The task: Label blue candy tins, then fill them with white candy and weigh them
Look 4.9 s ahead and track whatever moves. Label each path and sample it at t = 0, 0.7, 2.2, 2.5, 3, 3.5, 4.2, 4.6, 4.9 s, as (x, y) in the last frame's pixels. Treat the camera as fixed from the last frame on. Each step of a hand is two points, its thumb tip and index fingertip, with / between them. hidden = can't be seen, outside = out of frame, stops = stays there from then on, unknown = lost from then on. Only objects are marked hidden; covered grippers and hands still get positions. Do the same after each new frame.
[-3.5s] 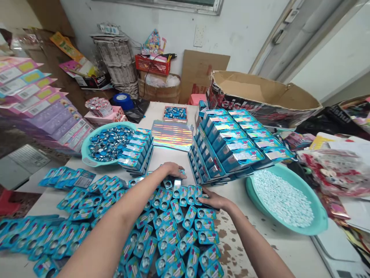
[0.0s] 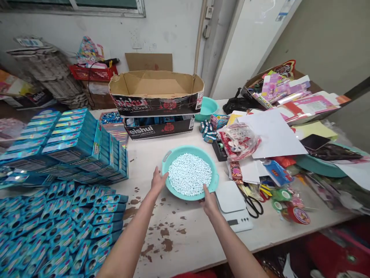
teal basin of white candy: (190, 173) (165, 223) hidden hidden hidden (162, 190) (162, 190) (172, 228) (167, 227)
empty black cardboard tray: (156, 92) (156, 92) (143, 57) (156, 65) (164, 86) (165, 103) stops
cardboard tray full of blue tins: (159, 125) (159, 125) (162, 117) (165, 132) hidden hidden (177, 148) (172, 152) (172, 152)
left hand: (168, 172)/(160, 166) (139, 232)/(136, 224) (120, 56)/(113, 54) (133, 66)/(127, 65) (156, 91)/(155, 94) (158, 117)/(157, 117) (131, 163)/(123, 162) (142, 202)/(135, 194) (140, 215)/(132, 206)
right hand: (203, 183)/(205, 181) (196, 242)/(191, 232) (166, 128)/(163, 129) (175, 146)/(172, 147) unknown

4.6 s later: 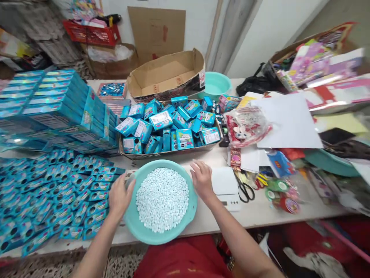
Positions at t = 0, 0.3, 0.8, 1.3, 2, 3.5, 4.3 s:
white digital scale: (225, 188) (223, 188) (211, 178) stops
left hand: (133, 176)/(128, 167) (132, 187)/(125, 178) (130, 188)/(121, 179) (130, 188)/(121, 180) (130, 188)/(122, 179) (127, 192)/(121, 184) (152, 198)/(149, 187)
right hand: (193, 170)/(191, 164) (237, 203)/(239, 199) (226, 192)/(225, 187) (211, 203)/(211, 197) (215, 203)/(216, 195) (215, 157)/(215, 160) (193, 139)/(199, 128)

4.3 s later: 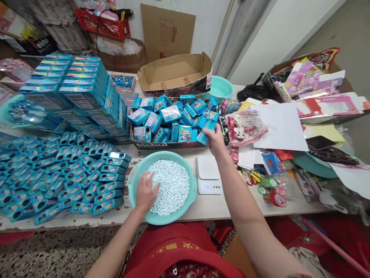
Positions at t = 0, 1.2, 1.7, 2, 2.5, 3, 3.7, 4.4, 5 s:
blue candy tin: (207, 131) (206, 227) (208, 208) (219, 204) (173, 183) (172, 181) (175, 183) (185, 186) (175, 186)
left hand: (159, 183)/(156, 173) (164, 179)/(163, 179) (160, 173)/(164, 173) (161, 174)/(161, 178) (162, 166)/(164, 171) (164, 163)/(165, 169) (170, 164)/(172, 165) (176, 171)/(175, 167) (164, 170)/(164, 174)
right hand: (202, 131)/(207, 122) (206, 222)/(201, 221) (208, 214)/(212, 207) (217, 203)/(222, 195) (166, 190)/(167, 183) (168, 188)/(173, 174) (168, 187)/(175, 173) (179, 191)/(188, 177) (171, 189)/(175, 178)

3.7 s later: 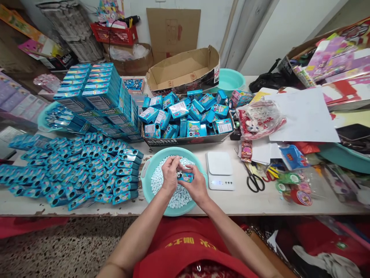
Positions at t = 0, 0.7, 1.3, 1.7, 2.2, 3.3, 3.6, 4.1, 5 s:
blue candy tin: (185, 177) (195, 180) (186, 180) (182, 181) (183, 178) (187, 179) (186, 179) (203, 179) (226, 161)
left hand: (179, 157)/(181, 159) (186, 167)/(185, 163) (173, 164)/(173, 168) (172, 158)/(173, 163) (177, 157)/(175, 158) (182, 158)/(181, 161) (183, 163)/(181, 162) (165, 165)/(162, 159) (171, 154)/(169, 152)
right hand: (178, 180)/(185, 167) (189, 184)/(197, 171) (181, 183)/(185, 172) (178, 182)/(182, 169) (179, 180)/(183, 168) (181, 180)/(185, 169) (185, 181)/(188, 168) (201, 178)/(208, 167) (236, 179)/(241, 176)

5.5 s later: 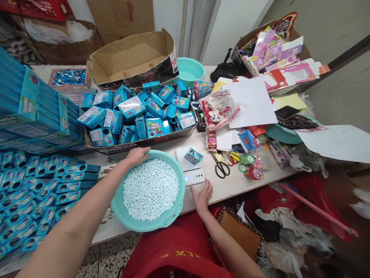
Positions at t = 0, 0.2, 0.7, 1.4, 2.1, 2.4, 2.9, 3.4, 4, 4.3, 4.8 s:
blue candy tin: (194, 157) (194, 157) (194, 157) (187, 165) (166, 182) (188, 170) (193, 154) (196, 153) (196, 153) (195, 155) (116, 167)
left hand: (149, 156)/(149, 155) (154, 155)/(155, 154) (141, 178)/(139, 168) (133, 167)/(135, 160) (152, 168)/(157, 170) (158, 175)/(158, 176) (179, 146)/(179, 142) (186, 141)/(182, 147) (166, 155)/(166, 157) (154, 182)/(156, 181) (119, 171)/(113, 163)
right hand: (193, 185)/(205, 179) (190, 180)/(200, 171) (190, 168)/(208, 159) (181, 169)/(186, 160) (164, 184)/(167, 176) (182, 175)/(187, 166) (191, 158)/(194, 150) (210, 154)/(205, 160) (215, 166)/(214, 165) (195, 156)/(200, 150) (143, 144)/(152, 133)

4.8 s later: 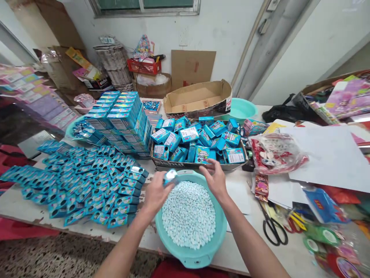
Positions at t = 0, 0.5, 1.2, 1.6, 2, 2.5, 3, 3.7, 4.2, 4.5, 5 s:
blue candy tin: (169, 178) (148, 175) stops
blue candy tin: hidden (196, 144) (247, 195) (228, 187) (226, 191) (217, 218) (200, 214) (200, 208) (199, 208) (200, 208) (214, 210)
left hand: (172, 182)/(169, 173) (148, 178)/(144, 171) (195, 201)/(190, 194) (199, 203)/(199, 205) (190, 192)/(194, 199) (187, 189)/(189, 193) (190, 185)/(193, 193) (195, 185)/(195, 192) (196, 183)/(197, 187) (199, 183)/(199, 186) (194, 183)/(195, 184)
right hand: (198, 166)/(205, 158) (193, 149)/(198, 142) (262, 197)/(241, 184) (240, 184)/(224, 175) (237, 185)/(222, 177) (216, 214)/(217, 202) (196, 215)/(199, 208) (194, 213)/(199, 204) (195, 210)/(199, 201) (195, 209)/(199, 201) (210, 212)/(215, 204)

